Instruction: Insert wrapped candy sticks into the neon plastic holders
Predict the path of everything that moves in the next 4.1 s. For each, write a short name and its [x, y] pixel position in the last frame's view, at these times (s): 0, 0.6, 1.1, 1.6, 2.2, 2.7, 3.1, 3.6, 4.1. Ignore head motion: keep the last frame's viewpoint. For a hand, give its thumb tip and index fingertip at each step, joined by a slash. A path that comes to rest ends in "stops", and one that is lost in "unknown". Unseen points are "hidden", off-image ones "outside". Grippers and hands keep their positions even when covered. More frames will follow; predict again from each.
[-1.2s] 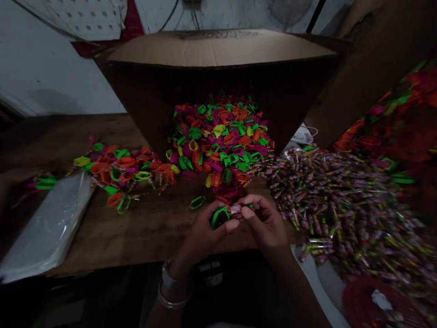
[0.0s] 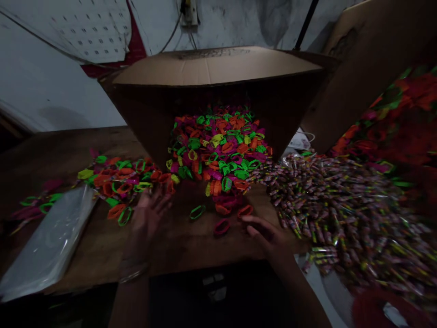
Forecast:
green plastic holder: [183, 198] [149, 172] stops
pink plastic holder: hidden hidden hidden hidden [202, 218] [210, 225] [215, 233] [198, 217] [57, 233]
wrapped candy stick: hidden hidden hidden [238, 198] [209, 230] [226, 236] [228, 241] [202, 204] [81, 237]
left hand: [144, 191]/[156, 187] [167, 185]/[153, 183] [151, 179]/[141, 169] [195, 191]/[192, 190] [210, 216]/[202, 208] [222, 225]/[218, 221] [233, 236]/[225, 233] [194, 212]/[197, 208] [217, 191]/[214, 191]
right hand: [248, 226]/[243, 218] [260, 179]/[253, 177] [257, 180]/[251, 174] [239, 194]/[237, 185] [220, 223]/[215, 213] [235, 224]/[233, 219] [234, 228]/[231, 228] [239, 225]/[240, 199] [275, 198]/[268, 192]

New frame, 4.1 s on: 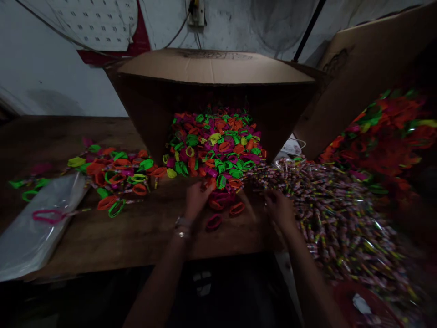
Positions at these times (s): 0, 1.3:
left hand: [212, 187]/[208, 187] [215, 221]/[213, 213]
right hand: [266, 198]/[259, 192] [229, 213]/[220, 208]

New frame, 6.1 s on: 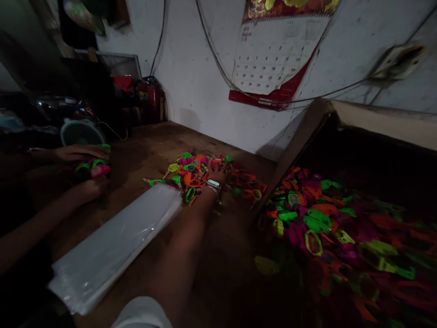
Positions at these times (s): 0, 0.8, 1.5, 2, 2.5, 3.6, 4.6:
pile of neon holders with candy sticks: [201, 175] [225, 203] stops
left hand: [228, 178]/[233, 173] outside outside unknown

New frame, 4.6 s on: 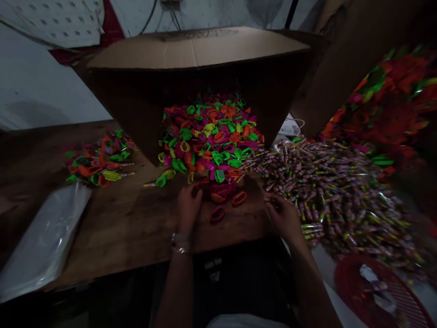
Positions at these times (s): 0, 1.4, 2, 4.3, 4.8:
orange plastic holder: [199, 185] [211, 221] [217, 223] [112, 188] [112, 188]
yellow plastic holder: [191, 178] [191, 178] [191, 178] [212, 196] [218, 213]
left hand: [201, 191]/[201, 186] [209, 202]/[215, 208] [219, 206]/[223, 215] [206, 201]/[206, 198] [221, 206]/[220, 200]
right hand: [266, 202]/[261, 195] [234, 212]/[232, 206] [230, 212]/[225, 209] [277, 193]/[271, 191] [247, 195]/[242, 192]

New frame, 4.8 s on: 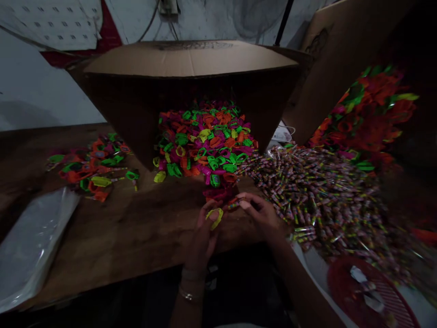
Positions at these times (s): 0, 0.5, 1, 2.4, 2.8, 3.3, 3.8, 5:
yellow plastic holder: [214, 218] [216, 220] [214, 210] [216, 222] [216, 221] [118, 193] stops
wrapped candy stick: [236, 205] [230, 215] [230, 217] [230, 217] [228, 219] [126, 186] hidden hidden
pink plastic holder: hidden hidden hidden hidden hidden [210, 193] [217, 192] [216, 220]
wrapped candy stick: hidden hidden hidden hidden hidden hidden [265, 205] [231, 217]
left hand: [217, 211]/[216, 204] [214, 207]/[219, 210] [212, 209]/[207, 201] [224, 229]/[222, 221] [225, 223]/[223, 222] [139, 201]/[149, 194] [222, 195]/[223, 194] [228, 229]/[222, 221]
right hand: [242, 200]/[238, 197] [235, 210]/[230, 215] [223, 217]/[219, 212] [233, 215]/[228, 215] [231, 217]/[225, 219] [259, 206]/[257, 198] [265, 210]/[260, 207] [231, 216]/[225, 216]

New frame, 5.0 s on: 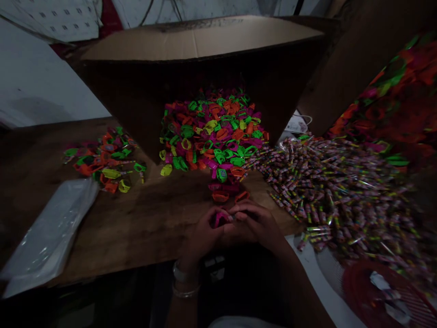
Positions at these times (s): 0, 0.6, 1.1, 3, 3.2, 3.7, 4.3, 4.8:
pink plastic holder: [220, 218] [150, 177] stops
wrapped candy stick: [236, 216] [142, 185] stops
pink plastic holder: [220, 214] [220, 214] [213, 205] [166, 183] [186, 176] stops
orange plastic holder: [220, 196] [220, 196] [220, 196] [220, 196] [219, 197] [229, 213] [226, 216] [235, 215]
wrapped candy stick: [260, 213] [260, 213] [260, 213] [260, 213] [260, 213] [251, 205] [244, 211] [248, 204]
left hand: [234, 226]/[227, 218] [149, 191]/[170, 186] [217, 207]/[217, 202] [159, 188]/[156, 183] [218, 201]/[217, 195] [234, 219]/[224, 210] [239, 219]/[236, 215] [243, 223]/[238, 205]
right hand: [237, 212]/[230, 213] [268, 202]/[268, 194] [277, 198]/[271, 192] [269, 207]/[266, 199] [272, 206]/[263, 203] [253, 205]/[253, 202] [247, 209]/[245, 209] [254, 202]/[252, 203]

